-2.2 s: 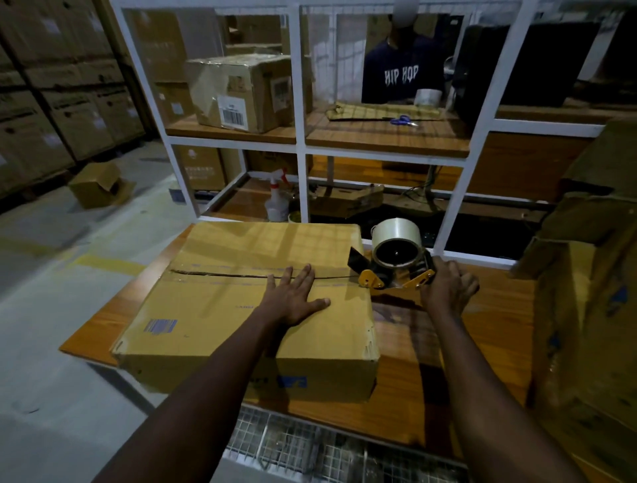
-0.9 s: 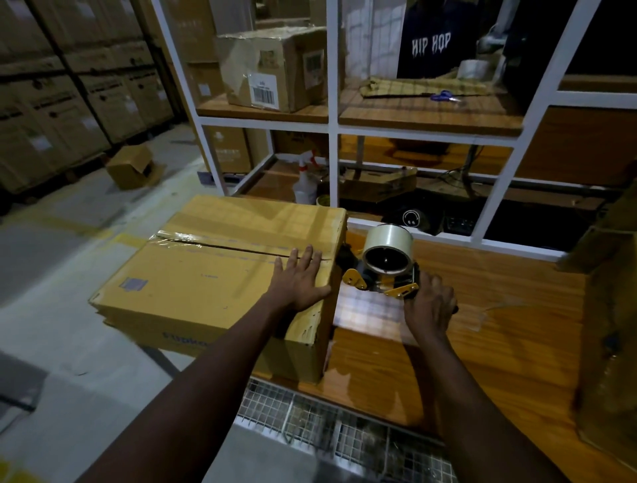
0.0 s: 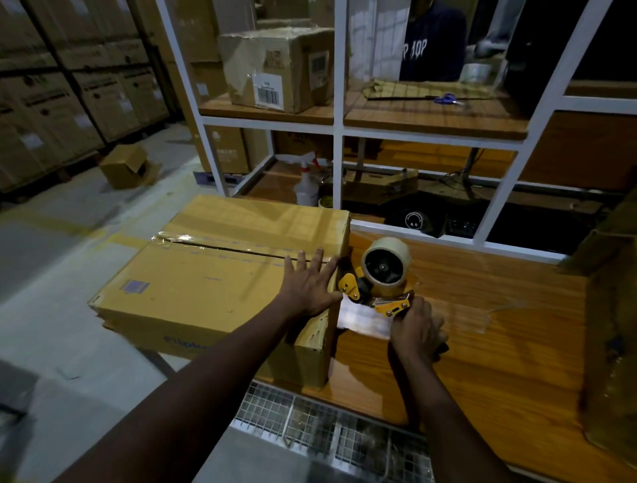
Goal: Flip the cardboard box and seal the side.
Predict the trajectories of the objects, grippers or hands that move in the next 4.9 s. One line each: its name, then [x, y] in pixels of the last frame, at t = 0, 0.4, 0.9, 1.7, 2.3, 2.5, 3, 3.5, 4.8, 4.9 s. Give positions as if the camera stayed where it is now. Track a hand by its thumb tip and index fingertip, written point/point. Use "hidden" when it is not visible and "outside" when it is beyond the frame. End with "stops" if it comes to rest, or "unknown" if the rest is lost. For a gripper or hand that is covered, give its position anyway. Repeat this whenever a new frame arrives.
brown Flipkart cardboard box: [227, 281] [227, 281] [236, 281] [251, 286] [264, 302] [272, 302] [301, 296] [336, 284] [344, 278] [344, 278]
yellow and black tape dispenser: [382, 283] [409, 243] [325, 201] [220, 206] [235, 211] [244, 212] [263, 222] [310, 235] [270, 208] [268, 208]
left hand: [343, 291]/[335, 252] [349, 287]/[340, 264] [222, 254]/[223, 234] [187, 275]/[190, 257] [188, 320]/[200, 285] [186, 285]/[203, 252] [228, 300]/[228, 272] [282, 315]/[266, 295] [220, 247]/[241, 265] [218, 237]/[244, 261]
right hand: [403, 318]/[411, 308] [429, 281]/[440, 271] [351, 237]/[360, 221] [261, 223]/[260, 207] [270, 238]/[274, 220] [274, 243]/[281, 225] [291, 255]/[300, 236] [344, 274]/[354, 250] [289, 245]/[301, 232] [287, 244]/[300, 231]

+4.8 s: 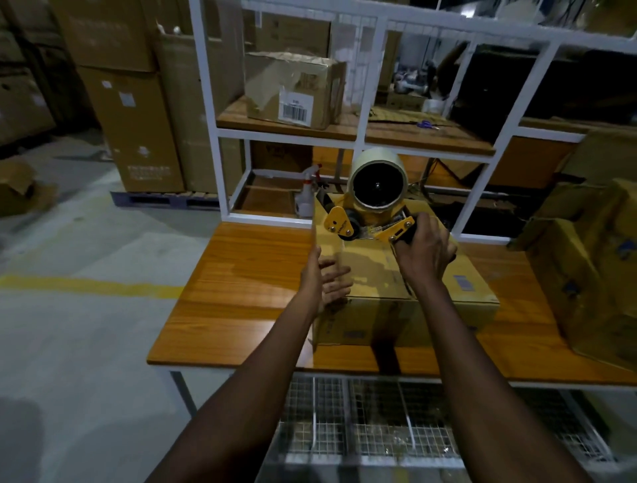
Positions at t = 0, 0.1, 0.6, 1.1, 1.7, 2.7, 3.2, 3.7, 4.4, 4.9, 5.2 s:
yellow and black tape dispenser: [376, 207] [376, 207] [374, 215] [358, 249] [376, 272] [376, 275] [376, 279] [405, 280] [447, 281] [463, 282] [473, 288]
left hand: [320, 248]/[339, 263] [319, 238]/[343, 259] [328, 253]/[342, 258] [299, 284]/[303, 287] [308, 301]/[312, 307] [332, 312]/[324, 283] [334, 314]/[324, 288] [343, 316]/[334, 284] [367, 317]/[335, 288] [411, 321]/[387, 285] [402, 321]/[376, 286]
right hand: [401, 236]/[412, 225] [400, 236]/[411, 224] [399, 244]/[410, 234] [390, 270]/[395, 254] [405, 288]/[409, 273] [406, 290]/[412, 272] [410, 298]/[417, 279] [447, 293]/[450, 272] [491, 295]/[490, 275] [504, 298]/[502, 278] [519, 305]/[514, 282]

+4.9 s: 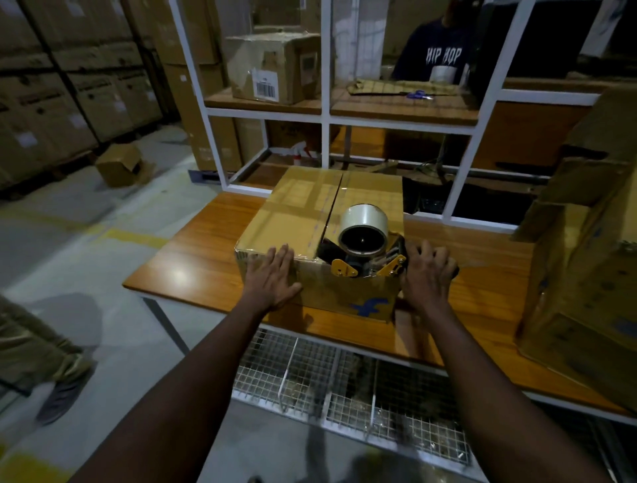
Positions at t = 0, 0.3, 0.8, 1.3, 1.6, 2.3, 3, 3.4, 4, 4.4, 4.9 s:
yellow and black tape dispenser: [365, 252] [372, 258] [375, 261] [407, 269] [417, 276] [424, 298] [467, 289] [381, 219] [297, 203] [301, 198] [301, 198]
left hand: [301, 280]/[289, 246] [291, 278]/[281, 246] [322, 287]/[312, 252] [354, 296]/[348, 257] [355, 301]/[350, 260] [367, 307]/[353, 260] [366, 298]/[359, 261] [287, 272]/[282, 243] [231, 266]/[226, 249] [231, 246]/[239, 253] [233, 250]/[228, 249]
right hand: [407, 272]/[408, 252] [419, 281]/[419, 257] [422, 285]/[423, 262] [453, 301]/[457, 277] [461, 312]/[467, 285] [428, 332]/[457, 318] [474, 330]/[496, 322] [400, 254]/[418, 240] [315, 232]/[325, 218] stops

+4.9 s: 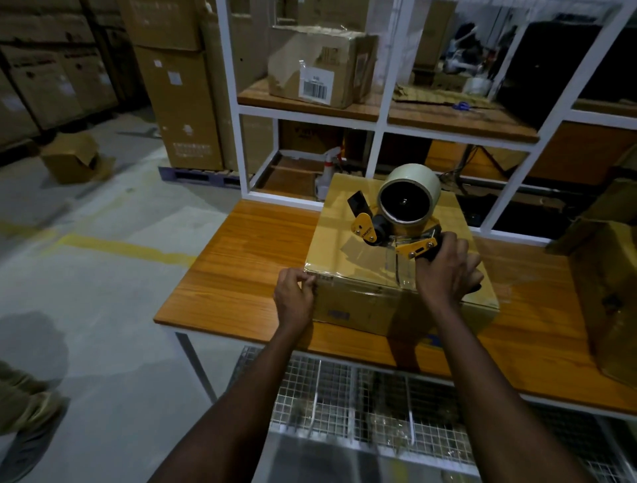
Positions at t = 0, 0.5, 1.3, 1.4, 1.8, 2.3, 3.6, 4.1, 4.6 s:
brown Flipkart cardboard box: [398, 261] [398, 261] [398, 261] [398, 261] [398, 261] [402, 259] [367, 268] [298, 273] [336, 273]
yellow and black tape dispenser: [402, 221] [439, 215] [533, 237] [548, 241] [592, 250] [603, 235] [477, 190] [462, 193] [439, 195]
left hand: [311, 279]/[308, 278] [333, 295]/[354, 264] [396, 316]/[434, 283] [395, 322]/[436, 291] [445, 340]/[481, 318] [527, 307]/[495, 277] [367, 325]/[376, 279] [395, 301]/[356, 268] [389, 339]/[393, 285]
right hand: [426, 257]/[439, 241] [457, 256]/[473, 242] [544, 286]/[567, 273] [560, 293]/[588, 280] [601, 304]/[631, 295] [617, 283]/outside [495, 225]/[506, 217] [477, 228]/[491, 218] [463, 236]/[477, 219]

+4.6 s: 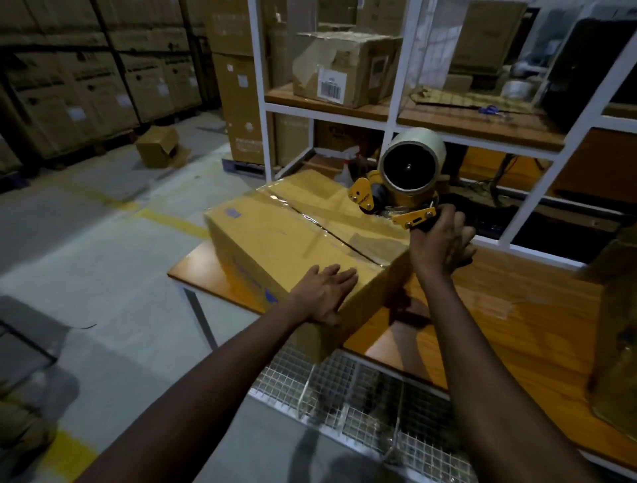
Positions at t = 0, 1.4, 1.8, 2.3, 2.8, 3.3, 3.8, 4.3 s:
brown Flipkart cardboard box: [311, 254] [296, 238] stops
yellow and black tape dispenser: [402, 189] [265, 170] [257, 188] [245, 214] [245, 230] [246, 232] [247, 232] [254, 235]
left hand: [341, 319]/[356, 272] [237, 214]/[238, 207] [219, 225]/[217, 210] [181, 250]/[183, 235] [198, 257]/[199, 249] [202, 263]/[199, 249] [210, 269]/[203, 246] [215, 261]/[206, 252]
right hand: [423, 231]/[438, 216] [288, 194]/[298, 181] [283, 209]/[290, 196] [275, 232]/[280, 216] [276, 245]/[281, 226] [277, 247]/[282, 225] [279, 249]/[284, 227] [290, 251]/[293, 228]

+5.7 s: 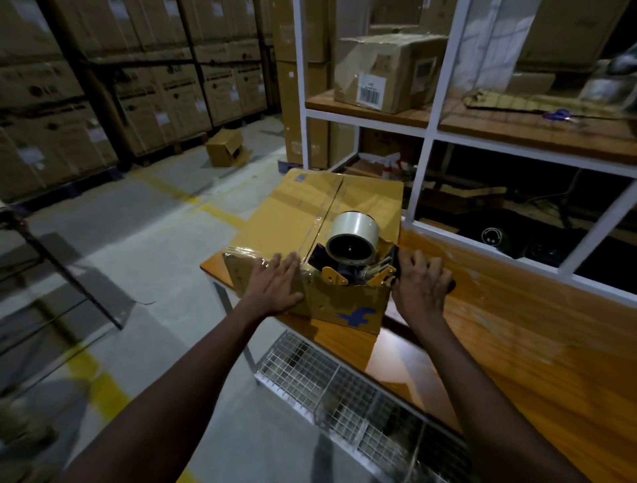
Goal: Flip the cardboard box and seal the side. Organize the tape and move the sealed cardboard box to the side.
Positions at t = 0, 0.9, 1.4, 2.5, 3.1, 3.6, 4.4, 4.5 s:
yellow and black tape dispenser: [353, 261] [406, 276] [433, 303] [466, 309] [455, 336] stops
left hand: [303, 290]/[297, 252] [350, 309]/[342, 264] [358, 306]/[345, 263] [360, 306]/[343, 263] [362, 308]/[342, 264] [298, 281]/[295, 253] [242, 303]/[221, 268] [239, 308]/[223, 271]
right hand: [402, 284]/[404, 258] [446, 311]/[456, 285] [462, 343]/[475, 318] [481, 354]/[503, 347] [465, 368]/[479, 369] [363, 287]/[388, 265] [262, 260]/[272, 250] [256, 262]/[272, 249]

